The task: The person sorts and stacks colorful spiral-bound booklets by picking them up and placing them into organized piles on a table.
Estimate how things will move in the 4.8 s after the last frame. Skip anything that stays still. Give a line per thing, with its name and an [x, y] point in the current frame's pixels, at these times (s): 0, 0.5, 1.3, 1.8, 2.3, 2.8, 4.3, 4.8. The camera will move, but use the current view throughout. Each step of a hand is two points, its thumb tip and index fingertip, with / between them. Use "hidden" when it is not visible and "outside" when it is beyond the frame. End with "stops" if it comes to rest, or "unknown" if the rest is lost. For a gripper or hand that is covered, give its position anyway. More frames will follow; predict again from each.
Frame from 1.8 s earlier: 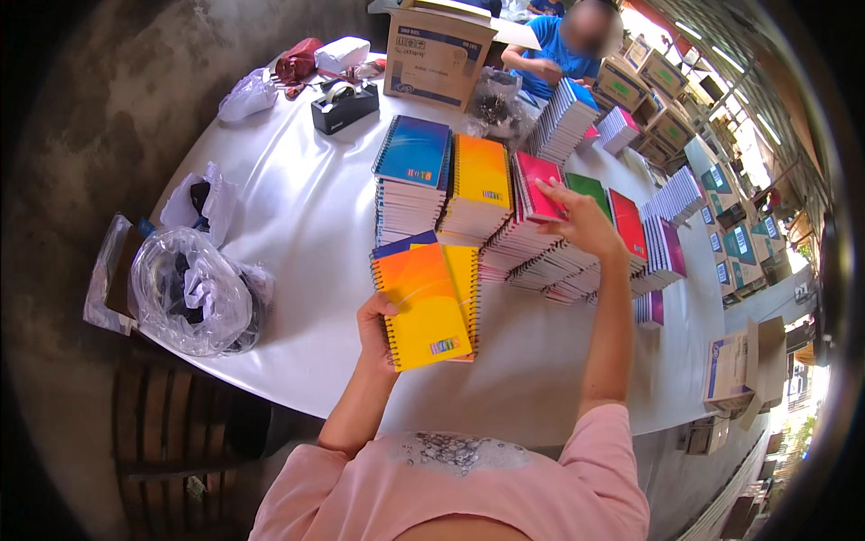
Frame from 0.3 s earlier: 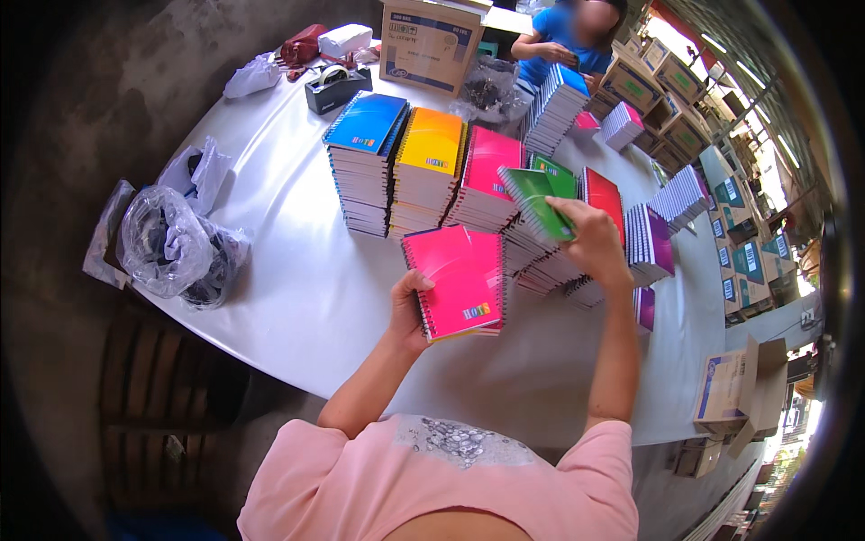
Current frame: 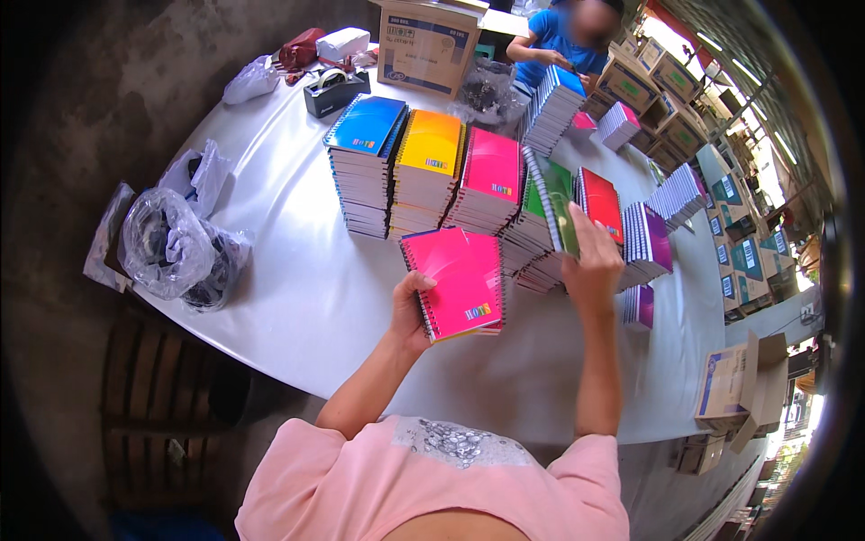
stack of spiral booklets: [456, 281] [442, 308] [477, 306] [492, 321] [503, 333] [538, 356] [552, 365] [669, 301]
green spiral booklets: [551, 206] [444, 307] [483, 308] hidden hidden hidden hidden hidden
red spiral booklets: [601, 203] [601, 203] [608, 207] [507, 327] [525, 342] hidden hidden hidden
purple spiral booklets: [657, 238] [657, 238] [657, 238] [657, 238] [650, 250] [562, 361] hidden hidden
left hand: [430, 280]/[462, 253] [395, 279]/[452, 257] [439, 288]/[487, 270] [459, 302]/[504, 284] [479, 318]/[516, 297] [527, 370]/[551, 332] [561, 384]/[549, 338] [532, 362]/[510, 334]
right hand: [569, 241]/[567, 206] [516, 331]/[505, 253] [619, 235]/[619, 206] [507, 392]/[509, 335] [655, 286]/[665, 263] [579, 387]/[595, 316] [561, 386]/[567, 358] [674, 304]/[663, 300]

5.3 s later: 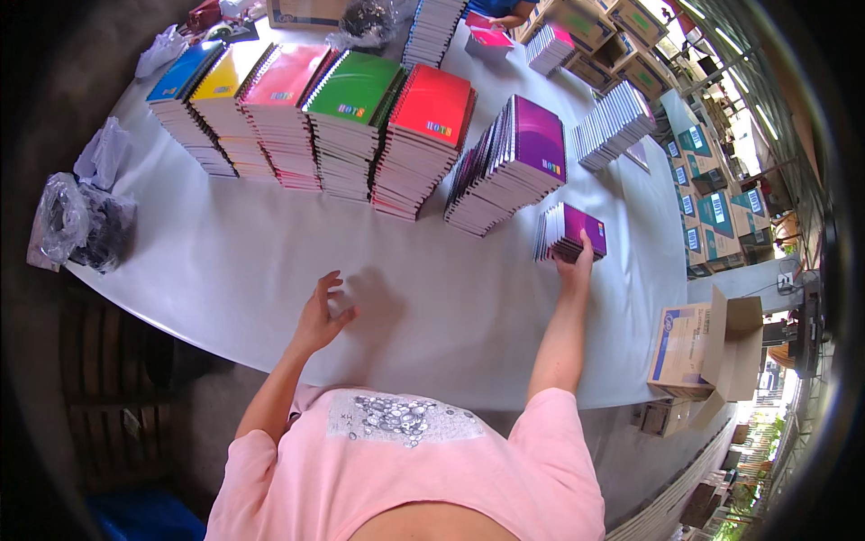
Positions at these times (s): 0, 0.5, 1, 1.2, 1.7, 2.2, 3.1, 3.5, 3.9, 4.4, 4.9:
stack of spiral booklets: hidden hidden hidden hidden [141, 154] [141, 194] [150, 211] [156, 221] [192, 222] [211, 234] [243, 232]
yellow spiral booklets: [232, 70] [232, 70] [232, 70] [232, 70] [232, 70] [251, 69] [142, 210] [148, 220] hidden hidden hidden
pink spiral booklets: [285, 76] [285, 76] [285, 76] [285, 76] [285, 76] [285, 76] [285, 76] [292, 70] [167, 220] [197, 233] hidden
green spiral booklets: [354, 88] [354, 88] [354, 88] [354, 88] [354, 88] [354, 88] [354, 88] [354, 88] [354, 88] [372, 86] [230, 222]
left hand: [356, 312]/[335, 273] [341, 344]/[330, 296] [285, 332]/[274, 284] [247, 302]/[237, 255] [117, 192]/[164, 178] [120, 188]/[167, 165] [127, 216]/[180, 168] [133, 223]/[185, 174] [162, 210]/[220, 174] [175, 232]/[237, 186] [193, 225]/[253, 196]
right hand: [583, 229]/[573, 227] [585, 225]/[573, 225] [555, 111]/[592, 102] [172, 107]/[168, 53] [150, 182]/[140, 152] [253, 106]/[267, 67] [254, 158]/[239, 85] [327, 91]/[318, 66] [200, 265]/[171, 220] [373, 137]/[361, 83] [245, 270]/[217, 228]

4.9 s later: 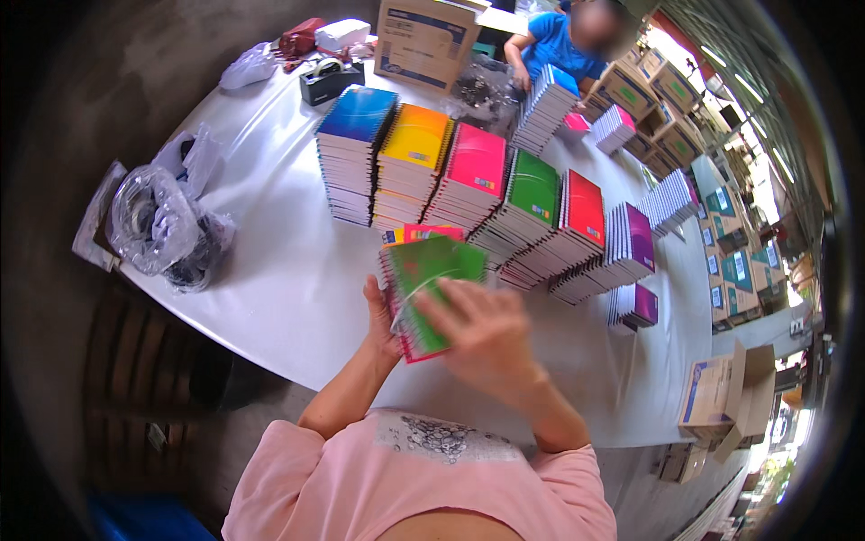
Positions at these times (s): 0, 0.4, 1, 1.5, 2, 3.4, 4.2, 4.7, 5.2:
stack of spiral booklets: [430, 295] [460, 308] [450, 306] [457, 320] [466, 325] [465, 343] [461, 340] [455, 341] [464, 347]
green spiral booklets: [432, 287] [451, 309] [448, 304] hidden hidden hidden hidden hidden hidden
red spiral booklets: [584, 207] [585, 206] [552, 234] [442, 318] [449, 324] hidden hidden hidden hidden
purple spiral booklets: [639, 237] [639, 237] [639, 237] [639, 237] [612, 288] hidden hidden hidden hidden
left hand: [375, 280]/[434, 261] [409, 289]/[462, 273] [412, 285]/[461, 273] [399, 295]/[456, 280] [412, 298]/[465, 287] [454, 380]/[444, 308] [446, 374]/[429, 321] [442, 368]/[432, 313] [437, 366]/[446, 325]
right hand: [446, 332]/[428, 292] [570, 249]/[587, 204] [566, 271]/[568, 239] [613, 270]/[645, 214] [618, 301]/[626, 284] [437, 370]/[478, 318] [443, 362]/[469, 334] [442, 362]/[471, 334] [444, 367]/[477, 339]

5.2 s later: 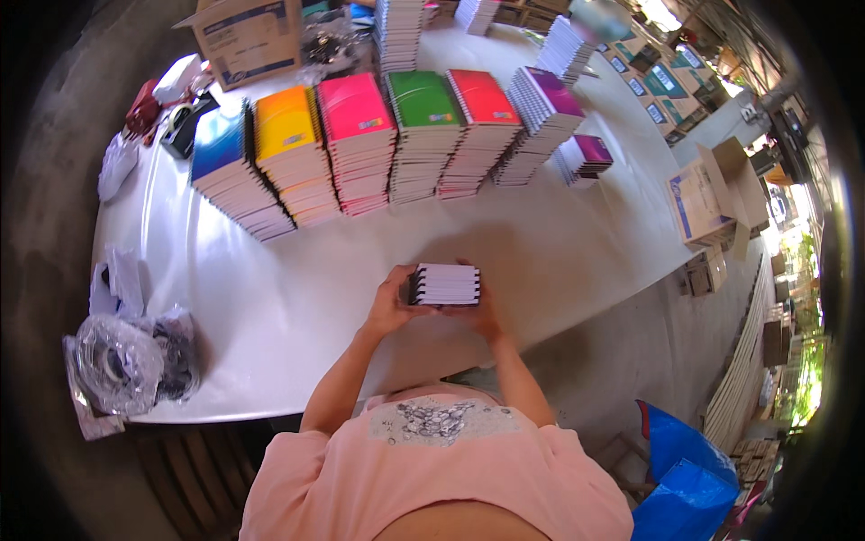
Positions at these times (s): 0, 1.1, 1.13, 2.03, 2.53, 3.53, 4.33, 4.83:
stack of spiral booklets: [445, 285] [612, 141] [611, 140] [582, 149] [580, 149] [600, 148] stops
stack of spiral booklets: hidden hidden hidden hidden hidden hidden [263, 159] [283, 356]
left hand: [434, 313]/[420, 271] [609, 133]/[593, 137] [607, 133]/[591, 138] [572, 141]/[561, 152] [566, 151]/[549, 160] [319, 285]/[328, 266] [209, 253]/[265, 217] [236, 320]/[304, 279]
right hand: [441, 310]/[456, 268] [625, 145]/[612, 139] [624, 144]/[611, 140] [599, 153]/[587, 155] [602, 158]/[592, 156] [227, 167]/[217, 133] [255, 176]/[231, 161] [306, 161]/[289, 123]

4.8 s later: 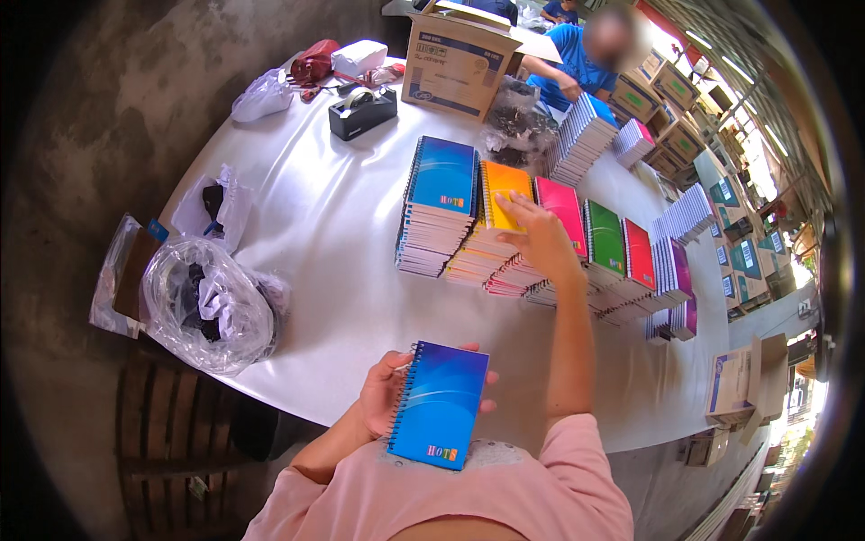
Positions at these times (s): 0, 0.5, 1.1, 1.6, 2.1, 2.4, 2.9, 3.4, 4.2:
stack of spiral booklets: [438, 404] [451, 339] [454, 350] [478, 360] [516, 368] [523, 360] [537, 348] [547, 353] [562, 356]
yellow spiral booklets: [508, 196] [452, 340] [454, 351] [479, 363] hidden hidden hidden hidden hidden
pink spiral booklets: [561, 210] [561, 210] [557, 211] [561, 244] [519, 370] [526, 362] hidden hidden hidden
green spiral booklets: [605, 237] [605, 237] [605, 237] [605, 237] [605, 237] [604, 233] [552, 350] [554, 354] hidden
red spiral booklets: [639, 254] [639, 254] [639, 254] [639, 254] [639, 254] [639, 254] [639, 254] [633, 251] [564, 356]
left hand: [413, 358]/[480, 347] [402, 304]/[466, 297] [428, 334]/[469, 304] [437, 330]/[483, 309] [484, 357]/[514, 324] [495, 349]/[525, 316] [502, 332]/[539, 313] [517, 337]/[546, 319] [530, 343]/[553, 321]
right hand: [499, 236]/[500, 195] [481, 383]/[464, 350] [565, 249]/[559, 211] [582, 304]/[579, 270] [596, 273]/[610, 228] [604, 261]/[603, 232] [575, 370]/[576, 342] [626, 287]/[634, 250] [661, 292]/[689, 256]

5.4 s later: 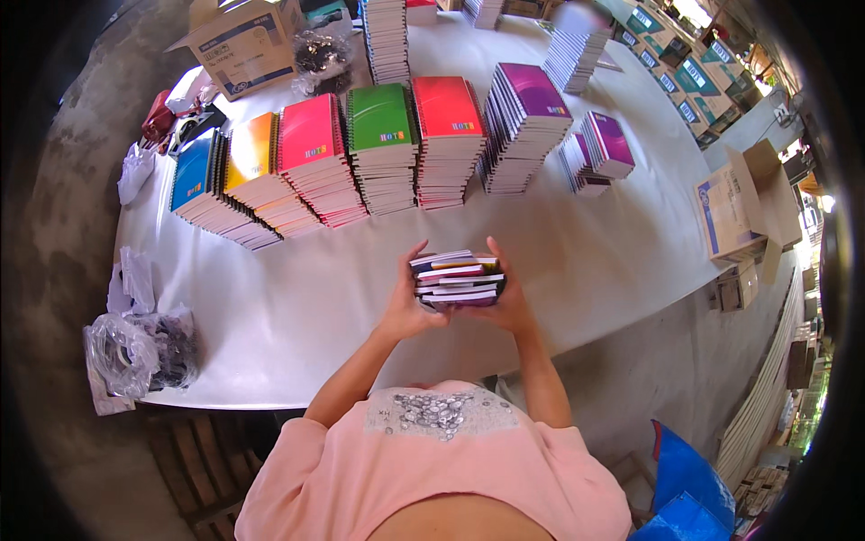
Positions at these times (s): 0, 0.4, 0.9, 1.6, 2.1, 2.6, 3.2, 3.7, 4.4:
stack of spiral booklets: [457, 280] [468, 286] [487, 286] [652, 132] [617, 123] stops
blue spiral booklets: [195, 169] [195, 169] [195, 169] [195, 169] [195, 169] [195, 169] [195, 169] [195, 169] [203, 285]
left hand: [455, 317]/[420, 241] [477, 319]/[436, 251] [493, 310]/[474, 257] [589, 217]/[552, 190] [434, 275]/[420, 258] [410, 324]/[388, 303] [372, 352]/[348, 329] [306, 319]/[294, 290] [174, 265]/[214, 228]
right hand: [461, 318]/[495, 240] [467, 318]/[495, 249] [486, 308]/[497, 268] [646, 141]/[636, 139] [620, 116]/[613, 124] [620, 112]/[612, 119] [653, 102]/[647, 119] [190, 205]/[175, 164] [211, 291]/[190, 277]

